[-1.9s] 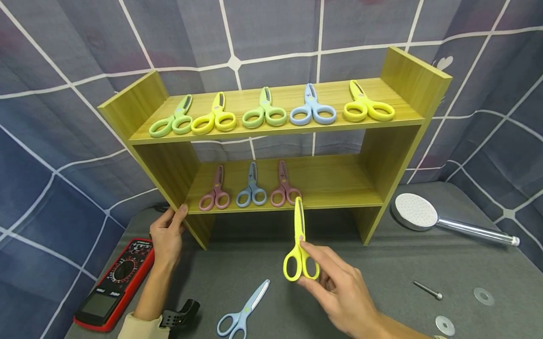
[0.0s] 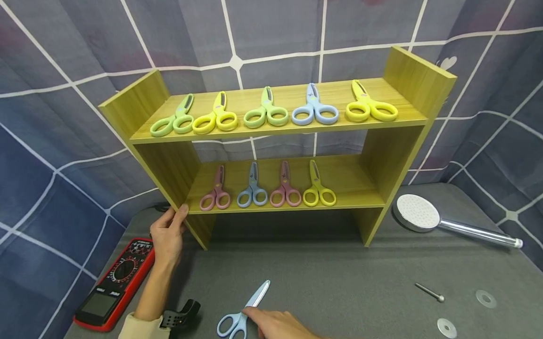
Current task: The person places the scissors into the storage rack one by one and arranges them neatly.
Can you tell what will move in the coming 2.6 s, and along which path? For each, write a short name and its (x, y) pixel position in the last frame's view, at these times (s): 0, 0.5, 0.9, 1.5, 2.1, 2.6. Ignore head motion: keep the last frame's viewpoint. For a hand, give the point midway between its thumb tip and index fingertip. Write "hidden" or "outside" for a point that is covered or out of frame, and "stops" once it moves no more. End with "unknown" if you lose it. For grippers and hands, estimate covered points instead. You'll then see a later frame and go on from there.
light blue scissors: (243, 314) (251, 315) (253, 317) (289, 297) (362, 223) hidden
right hand: (237, 337) outside outside (287, 319) (364, 233) unknown

